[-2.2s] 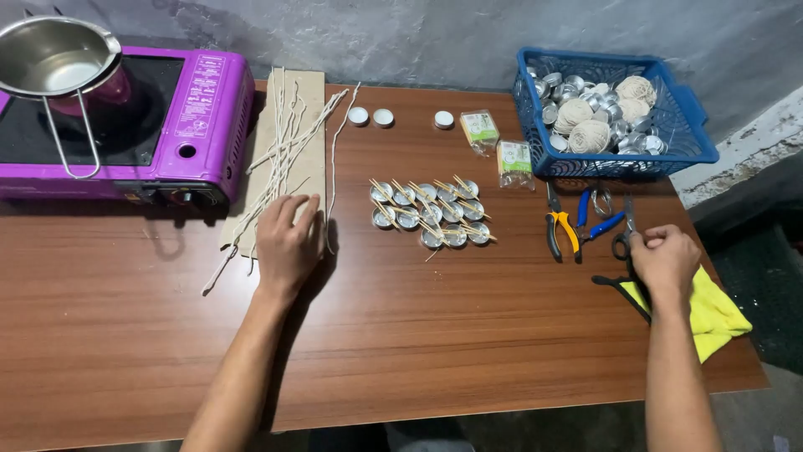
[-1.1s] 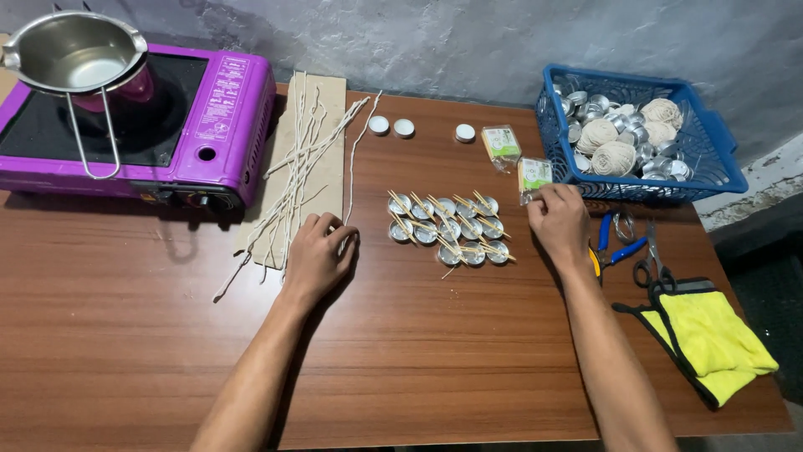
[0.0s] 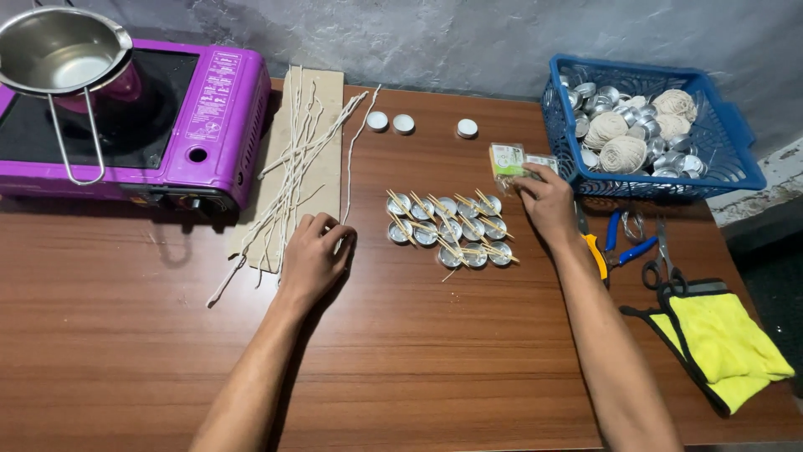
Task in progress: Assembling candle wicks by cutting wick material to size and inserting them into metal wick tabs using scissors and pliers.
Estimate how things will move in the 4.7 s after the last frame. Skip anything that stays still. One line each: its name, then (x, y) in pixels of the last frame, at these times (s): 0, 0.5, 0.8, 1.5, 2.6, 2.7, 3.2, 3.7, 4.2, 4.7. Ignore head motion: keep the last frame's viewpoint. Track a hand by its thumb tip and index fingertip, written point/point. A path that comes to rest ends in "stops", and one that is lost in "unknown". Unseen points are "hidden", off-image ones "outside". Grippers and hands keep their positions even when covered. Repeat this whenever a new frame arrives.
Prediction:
pair of wooden toothpicks: hidden hidden hidden hidden (540, 204) (533, 217) (451, 294) (445, 293) (442, 292) (438, 295)
left hand: (349, 239)/(352, 236) (350, 237)/(351, 235) (350, 238)/(351, 235) (349, 237)/(350, 235) (346, 237)/(348, 230) (347, 238)/(349, 228) (427, 296)/(435, 280) (423, 296)/(430, 290) stops
right hand: (522, 184)/(514, 182) (520, 183)/(514, 183) (515, 183)/(515, 180) (516, 180)/(518, 181) (551, 214)/(555, 219) (549, 230)/(553, 235) (471, 291)/(473, 290) (461, 293)/(461, 289) (457, 292)/(456, 288) (455, 297)/(449, 291)

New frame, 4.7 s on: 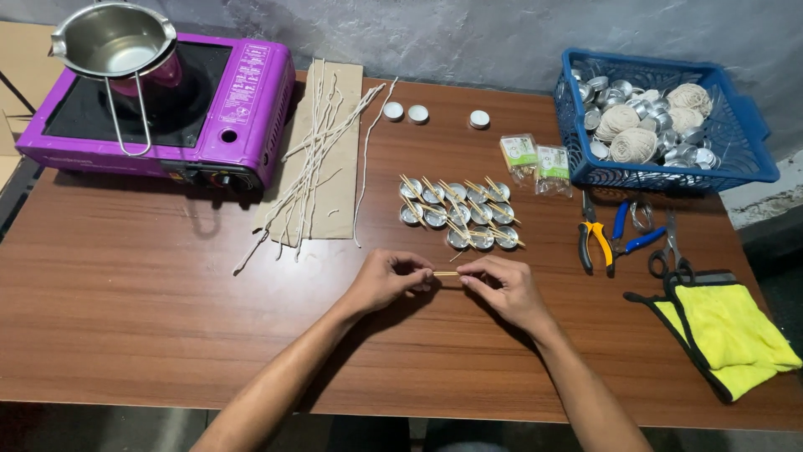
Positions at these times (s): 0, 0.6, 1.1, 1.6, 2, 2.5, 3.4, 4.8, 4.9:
pair of wooden toothpicks: (447, 274) (452, 271) (445, 263) (435, 255) (435, 256) (441, 261) (449, 268) (444, 278) (446, 279)
short piece of wick: (457, 256) (457, 256) (457, 256) (457, 267) (462, 272) (475, 261) (458, 268) hidden hidden
left hand: (432, 275)/(434, 269) (441, 274)/(445, 274) (427, 268)/(428, 275) (417, 264)/(422, 266) (417, 263)/(421, 267) (422, 269)/(427, 269) (427, 275)/(434, 270) (430, 282)/(439, 284) (432, 282)/(439, 287)
right hand: (463, 276)/(457, 271) (469, 275)/(464, 270) (473, 266)/(466, 255) (461, 276)/(459, 271) (473, 274)/(466, 262) (484, 265)/(480, 263) (471, 270)/(468, 268) (453, 279)/(447, 273) (454, 279)/(447, 273)

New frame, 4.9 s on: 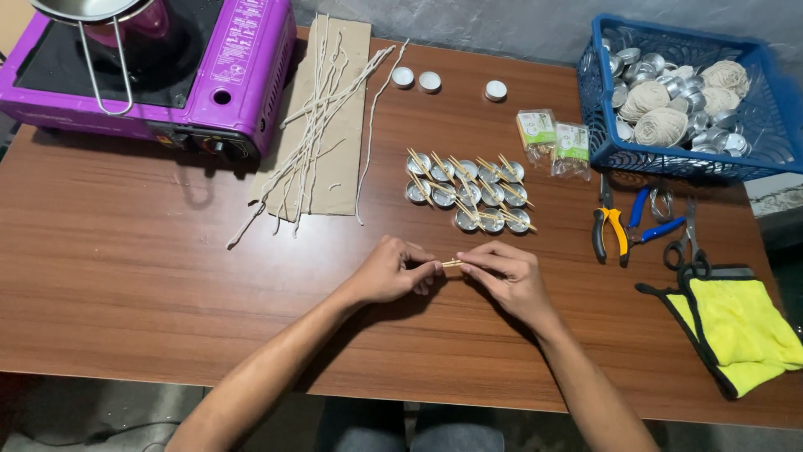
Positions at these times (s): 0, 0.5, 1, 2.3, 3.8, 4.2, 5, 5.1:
pair of wooden toothpicks: (452, 262) (451, 267) (460, 260) (462, 262) (465, 259) stops
coil of thin wire: (661, 206) (661, 206) (661, 206) (661, 206) (663, 203) (682, 192) (593, 289) (588, 286)
left hand: (437, 265)/(444, 270) (437, 268)/(444, 273) (448, 265)/(458, 255) (443, 271)/(449, 268) stops
right hand: (460, 263)/(454, 256) (470, 271)/(461, 266) (473, 265)/(466, 261) (470, 267)/(464, 262) (663, 194)/(678, 192) (667, 187)/(685, 182) (581, 282)/(606, 258) (567, 278)/(579, 256)

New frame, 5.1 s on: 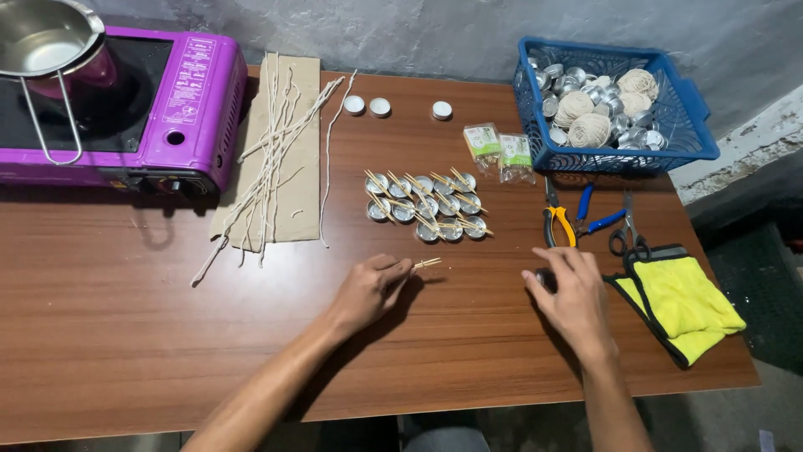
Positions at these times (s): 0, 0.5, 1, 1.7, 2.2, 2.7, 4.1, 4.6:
pair of wooden toothpicks: (427, 262) (427, 261) (457, 269) (457, 279) (456, 279) (460, 279) (463, 287) (464, 294)
coil of thin wire: (546, 280) (521, 289) (494, 299) (487, 306) (485, 304) (483, 304) hidden hidden
left hand: (408, 277)/(413, 276) (410, 276)/(418, 275) (442, 282)/(447, 283) (443, 286)/(445, 287) (441, 285)/(445, 286) (442, 284)/(445, 286) (446, 291)/(458, 286) (445, 300)/(457, 297)
right hand: (527, 275)/(534, 253) (520, 259)/(517, 256) (481, 279)/(486, 268) (465, 283)/(456, 268) (466, 285)/(458, 275) (464, 283)/(458, 273) (465, 288)/(458, 283) (468, 288)/(463, 283)

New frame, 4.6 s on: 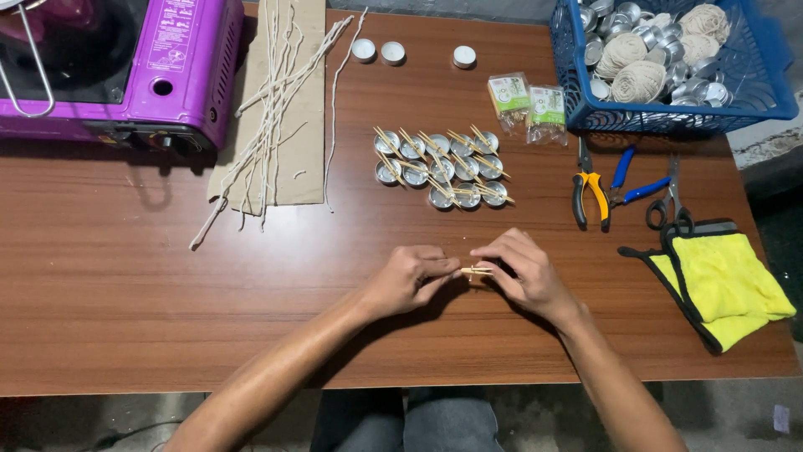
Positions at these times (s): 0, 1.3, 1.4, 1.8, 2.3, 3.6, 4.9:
pair of wooden toothpicks: (474, 270) (472, 256) (478, 268) (467, 261) (467, 246) stops
left hand: (454, 275)/(467, 273) (449, 264)/(463, 261) (454, 271)/(469, 267) (442, 268)/(453, 261) (440, 257)/(452, 250) (442, 259)/(451, 259) (442, 259)/(445, 262)
right hand: (479, 264)/(475, 258) (480, 265)/(475, 265) (478, 263)/(474, 265) (479, 257)/(477, 260) (478, 264)/(469, 262) (480, 259)/(474, 257) (491, 275)/(486, 249)

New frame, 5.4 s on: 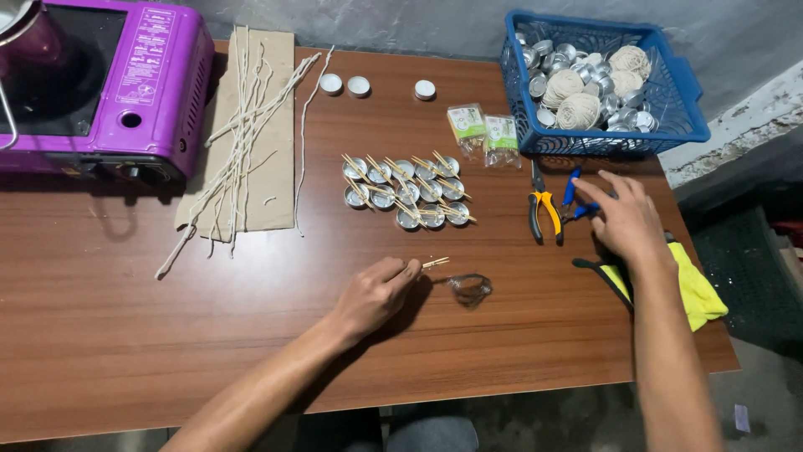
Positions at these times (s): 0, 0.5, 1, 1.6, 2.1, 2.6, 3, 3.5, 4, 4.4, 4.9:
blue-handled wire cutters: (573, 203) (578, 208) (599, 210) (473, 275) (468, 276) (471, 278) (558, 245) (576, 195) (580, 201) stops
right hand: (600, 221)/(578, 181) (578, 228)/(575, 182) (602, 218)/(604, 190) (479, 287)/(489, 266) (474, 285)/(486, 270) (476, 287)/(490, 278) (555, 248)/(570, 250) (568, 200)/(598, 196) (469, 255)/(460, 248) (442, 271)/(436, 268) (438, 270)/(434, 267)

